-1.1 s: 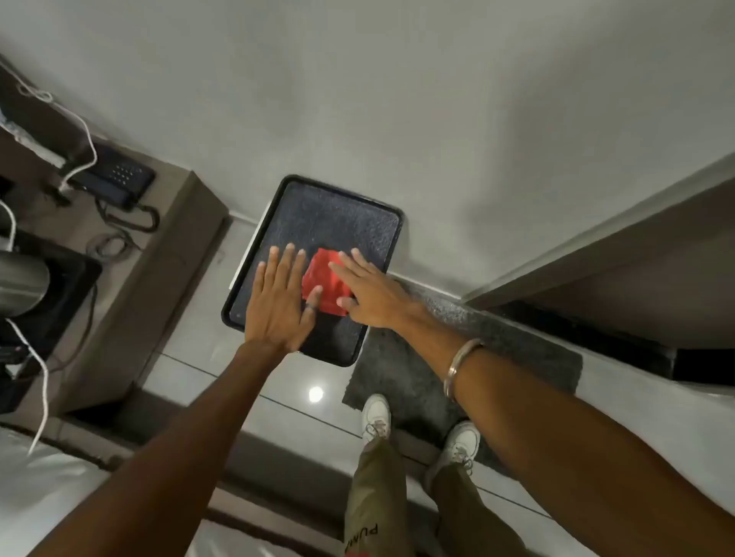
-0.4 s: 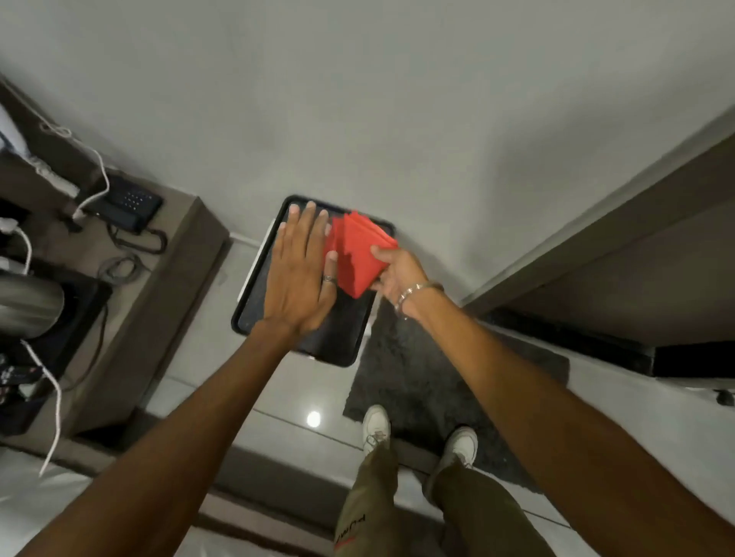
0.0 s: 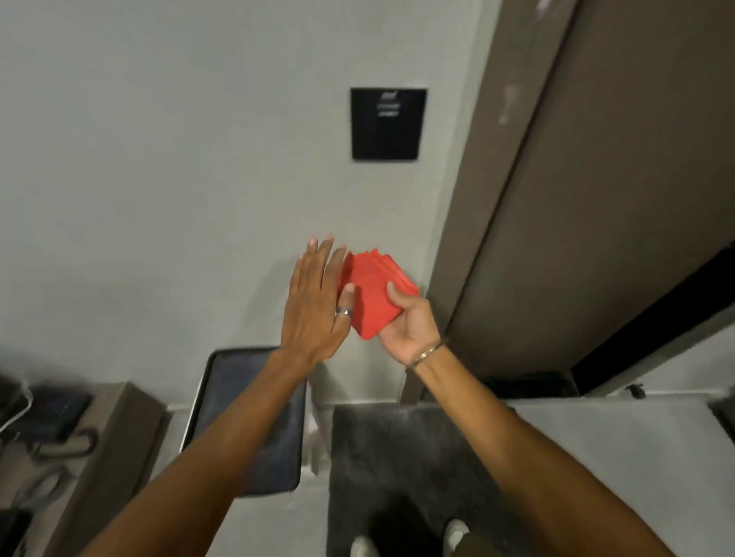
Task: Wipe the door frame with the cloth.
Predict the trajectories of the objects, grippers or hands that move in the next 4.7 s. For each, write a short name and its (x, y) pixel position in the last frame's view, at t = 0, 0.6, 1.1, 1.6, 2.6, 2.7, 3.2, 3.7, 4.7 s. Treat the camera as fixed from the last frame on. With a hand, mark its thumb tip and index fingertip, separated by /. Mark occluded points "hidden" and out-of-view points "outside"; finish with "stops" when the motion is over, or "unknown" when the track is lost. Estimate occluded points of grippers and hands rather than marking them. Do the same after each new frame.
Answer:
folded red cloth: (376, 292) (485, 160) (508, 115) (520, 82) outside outside outside outside hidden
left hand: (352, 277)/(343, 240) (437, 119)/(431, 51) outside outside outside outside outside outside unknown
right hand: (393, 279)/(388, 261) (442, 190)/(473, 138) (460, 146)/(497, 93) (464, 122)/(505, 59) outside (490, 17)/outside outside outside unknown

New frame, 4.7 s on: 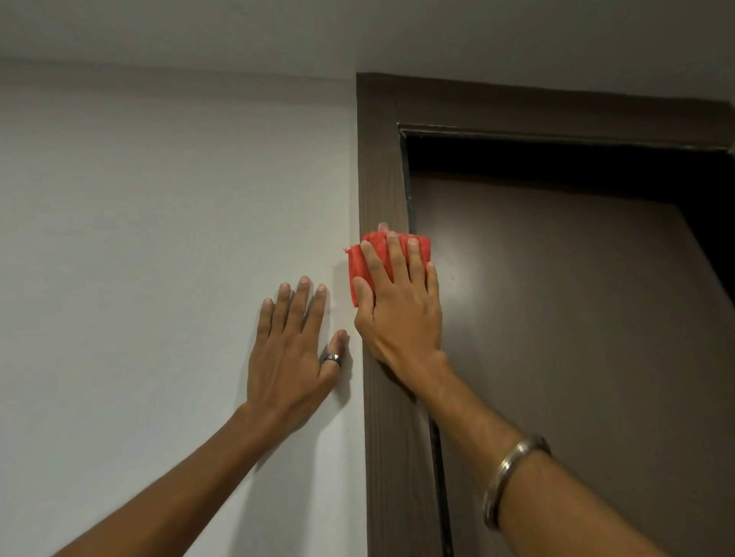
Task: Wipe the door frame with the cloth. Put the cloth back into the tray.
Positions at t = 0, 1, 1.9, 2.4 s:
folded red cloth: (389, 269) (392, 275) outside hidden
left hand: (341, 334)/(316, 283) (333, 409)/(308, 352) outside unknown
right hand: (360, 279)/(374, 238) (357, 294)/(374, 251) outside unknown

